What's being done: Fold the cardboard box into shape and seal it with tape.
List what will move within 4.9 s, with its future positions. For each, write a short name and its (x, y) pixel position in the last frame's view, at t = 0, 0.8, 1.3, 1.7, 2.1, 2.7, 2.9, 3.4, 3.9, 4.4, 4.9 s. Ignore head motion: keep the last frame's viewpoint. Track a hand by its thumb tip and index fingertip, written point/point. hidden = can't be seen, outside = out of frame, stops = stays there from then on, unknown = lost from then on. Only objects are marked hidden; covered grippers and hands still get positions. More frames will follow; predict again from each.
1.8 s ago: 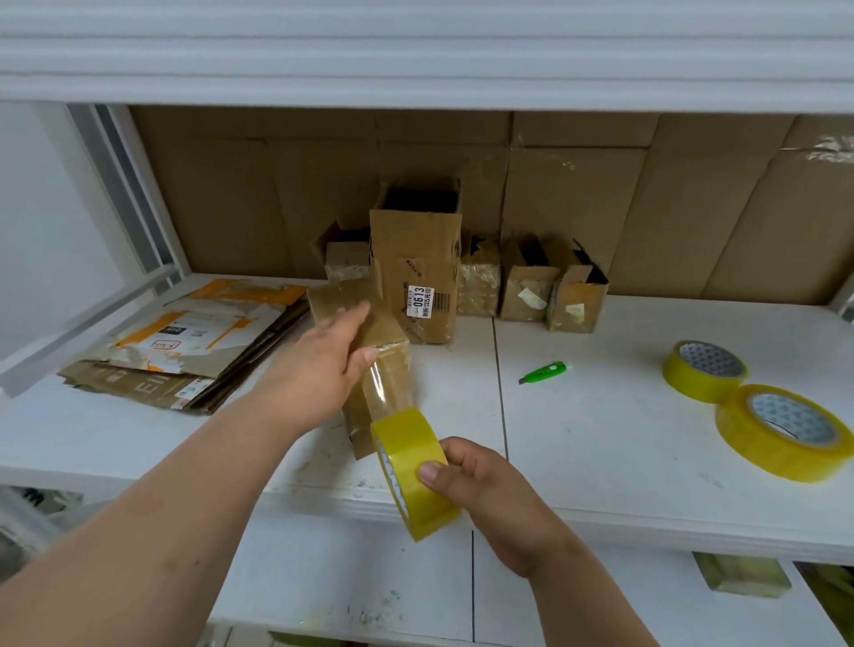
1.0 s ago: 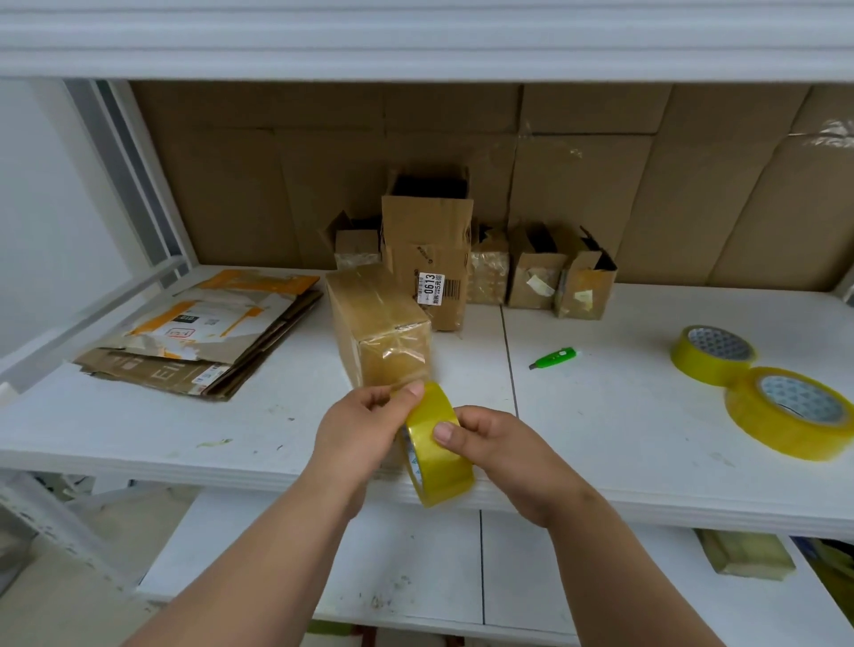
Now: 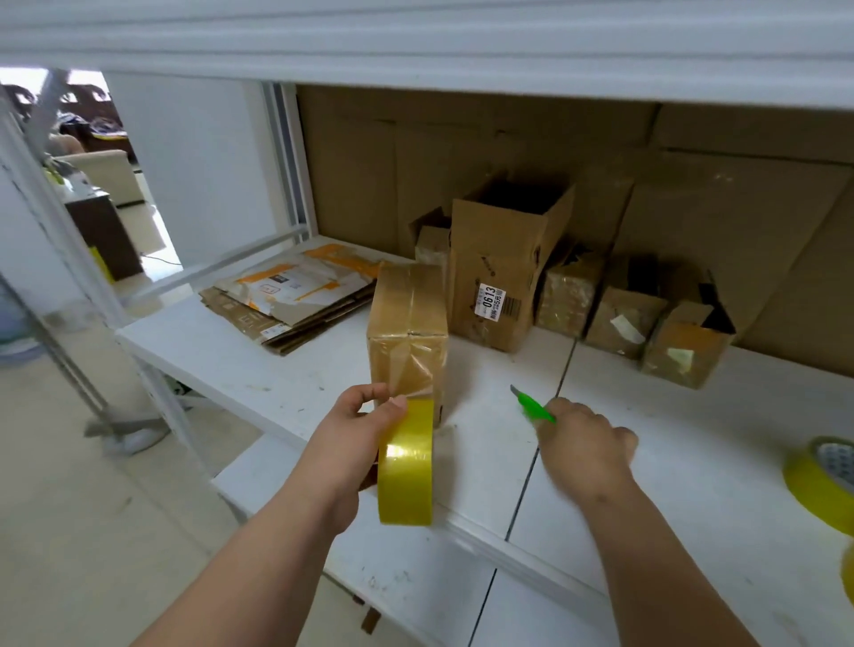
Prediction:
small brown cardboard box: (408, 336) (408, 336) (408, 336) (408, 336) (408, 336) (408, 335) (410, 335) (405, 334) (401, 313) stops
yellow tape roll: (406, 462) (407, 462) (407, 460) (410, 458) (409, 460) (425, 457) (437, 444) (440, 429) (435, 434) (452, 445) (435, 411)
green utility knife: (534, 407) (417, 378) (419, 377) (505, 406) hidden hidden hidden hidden hidden hidden hidden
left hand: (402, 391)/(397, 381) (399, 396)/(405, 394) (391, 396)/(399, 398) (400, 389)/(402, 398) (406, 389)/(411, 394) (390, 329)/(378, 287) (415, 345)/(410, 307) (397, 355)/(405, 292) (445, 381)/(437, 372) (435, 368)/(427, 381) (386, 342)/(385, 349)
right hand: (548, 415)/(544, 419) (440, 383)/(412, 366) (439, 378)/(406, 358) (514, 405)/(504, 375) (423, 380)/(418, 391) (433, 390)/(435, 392) (443, 379)/(444, 386) (443, 374)/(437, 377) (441, 375)/(435, 373) (433, 397)/(442, 358) (466, 435)/(456, 422)

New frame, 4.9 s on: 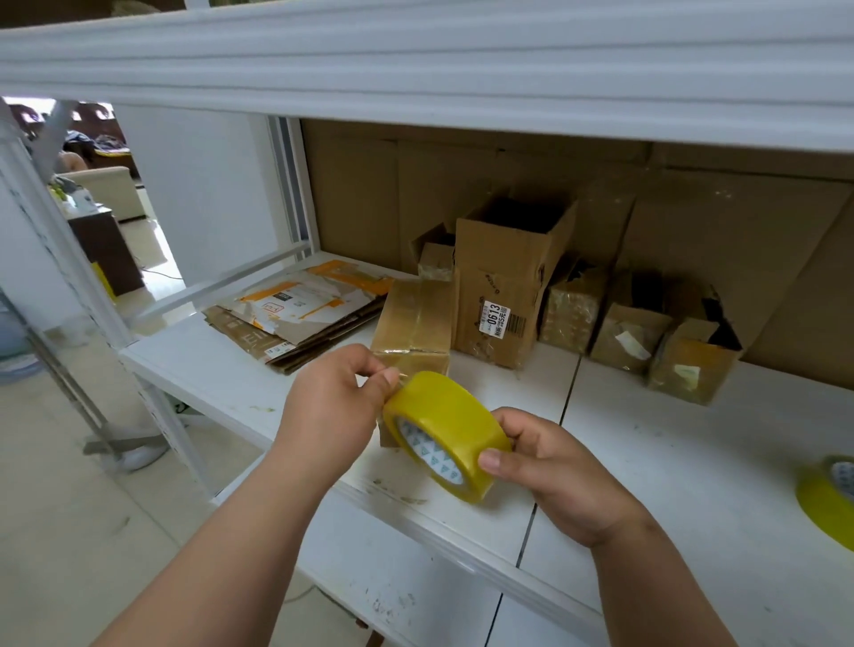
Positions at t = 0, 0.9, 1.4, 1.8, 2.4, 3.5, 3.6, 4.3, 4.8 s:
yellow tape roll: (444, 435) (527, 373) (520, 366) (503, 384) (502, 391) (487, 406) (485, 405) (416, 420) (405, 443)
left hand: (393, 365)/(393, 373) (325, 321)/(325, 333) (330, 341)/(328, 347) (350, 364)/(349, 380) (359, 361)/(387, 345) (381, 351)/(377, 341) (380, 347)/(378, 339) (416, 347)/(371, 303) (403, 335)/(351, 290)
right hand: (477, 461)/(466, 446) (537, 339)/(519, 340) (507, 322)/(498, 323) (482, 342)/(494, 353) (484, 347)/(493, 362) (420, 353)/(478, 359) (418, 353)/(472, 355) (411, 392)/(423, 360) (413, 436)/(405, 421)

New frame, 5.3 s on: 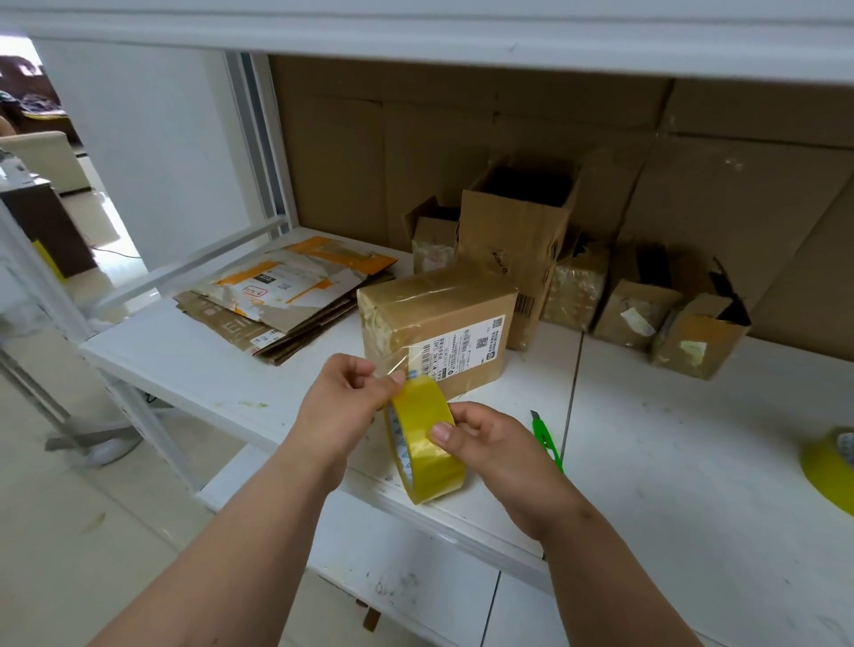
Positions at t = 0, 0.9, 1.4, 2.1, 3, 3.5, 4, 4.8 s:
small brown cardboard box: (440, 334) (440, 334) (440, 334) (440, 334) (440, 334) (452, 317) (448, 325) (440, 317)
yellow tape roll: (426, 439) (424, 442) (426, 439) (424, 436) (424, 435) (427, 436) (462, 425) (455, 420)
green utility knife: (546, 442) (451, 361) (419, 361) hidden hidden hidden hidden hidden
left hand: (402, 372)/(377, 370) (406, 385)/(407, 383) (407, 385)/(407, 384) (403, 378)/(405, 381) (399, 375)/(403, 378) (419, 337)/(417, 297) (399, 342)/(413, 288) (412, 337)/(408, 295)
right hand: (431, 423)/(418, 415) (452, 361)/(435, 351) (438, 360)/(417, 354) (479, 380)/(467, 371) (406, 369)/(402, 364) (416, 366)/(408, 366) (456, 363)/(455, 359) (448, 361)/(447, 358)

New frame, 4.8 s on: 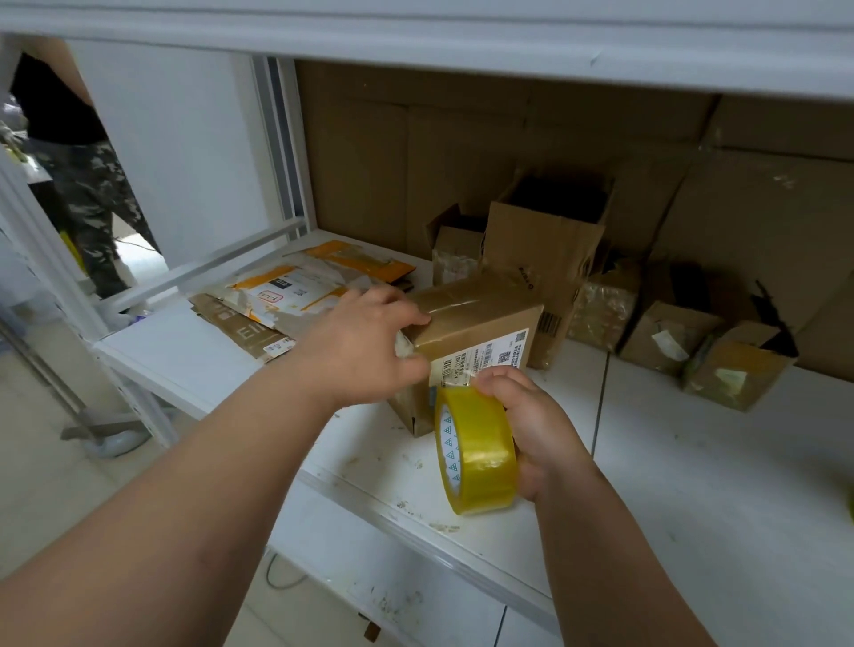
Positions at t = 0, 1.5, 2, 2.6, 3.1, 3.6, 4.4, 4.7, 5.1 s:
small brown cardboard box: (467, 343) (442, 374) (473, 371) (473, 371) (473, 371) (473, 371) (473, 371) (471, 368) (461, 372)
yellow tape roll: (475, 450) (536, 439) (571, 474) (526, 462) (548, 433) (580, 377) (545, 407) (529, 422) (531, 434)
left hand: (433, 358)/(430, 311) (459, 341)/(468, 314) (555, 381)/(540, 387) (456, 369)/(447, 399) (377, 335)/(375, 365) (352, 353)/(353, 365) (377, 354)/(358, 367) (365, 359)/(386, 356) (376, 394)/(423, 385)
right hand: (469, 384)/(469, 382) (530, 380)/(537, 376) (563, 399)/(551, 397) (576, 475)/(535, 447) (611, 426)/(557, 395) (549, 318)/(546, 317) (496, 347)/(507, 365) (496, 353)/(509, 376) (492, 353)/(491, 377)

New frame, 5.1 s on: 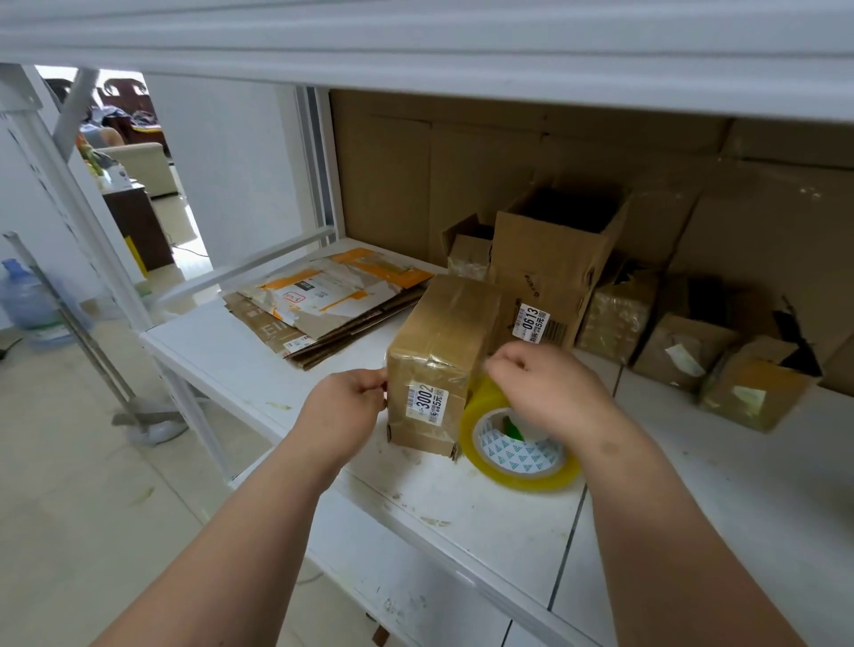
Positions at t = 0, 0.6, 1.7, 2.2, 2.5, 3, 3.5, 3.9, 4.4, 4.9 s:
small brown cardboard box: (438, 364) (421, 360) (445, 352) (451, 350) (462, 350) stops
yellow tape roll: (520, 435) (496, 434) (436, 457) (439, 466) stops
green utility knife: (512, 430) (512, 430) (512, 430) (512, 430) (520, 423) (533, 413) (457, 384) (452, 381) (513, 432) (543, 433)
left hand: (375, 388)/(417, 381) (386, 351)/(384, 329) (423, 346)/(371, 294) (423, 342)/(372, 312) (423, 399)/(407, 403) (424, 401)/(424, 405) (419, 400)/(427, 400) (413, 395)/(421, 398) (424, 395)/(431, 399) (418, 382)/(410, 385)
right hand: (485, 354)/(486, 378) (430, 362)/(485, 378) (440, 416)/(433, 436) (453, 410)/(433, 432) (488, 393)/(461, 424) (535, 418)/(536, 410) (461, 374)/(447, 366) (468, 373)/(465, 381) (520, 432)/(511, 413) (428, 392)/(425, 393)

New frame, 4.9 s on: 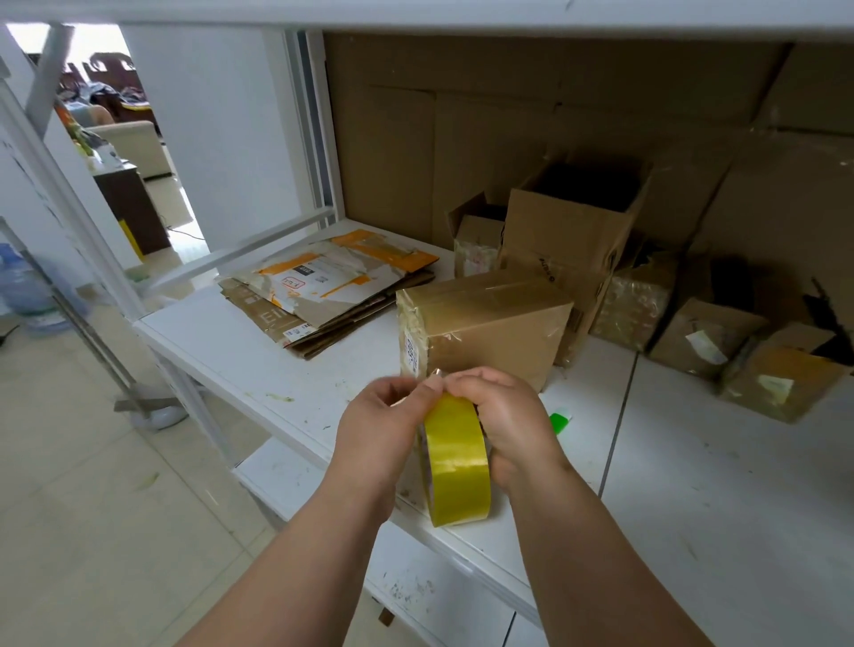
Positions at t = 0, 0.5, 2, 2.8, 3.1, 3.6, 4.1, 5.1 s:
small brown cardboard box: (483, 334) (490, 331) (466, 332) (466, 332) (466, 332) (466, 332) (470, 345) (451, 367)
yellow tape roll: (455, 458) (462, 458) (463, 473) (530, 517) (594, 528) (754, 539) (742, 523) (677, 519)
left hand: (427, 374)/(418, 377) (451, 346)/(439, 310) (457, 395)/(463, 395) (499, 403)/(508, 421) (540, 391)/(550, 409) (579, 379)/(571, 343) (464, 327)/(425, 263) (392, 309)/(377, 267)
right hand: (438, 385)/(435, 387) (456, 383)/(452, 386) (465, 394)/(465, 398) (515, 407)/(510, 417) (575, 417)/(602, 384) (687, 475)/(698, 432) (609, 441)/(631, 400) (530, 340)/(547, 306)

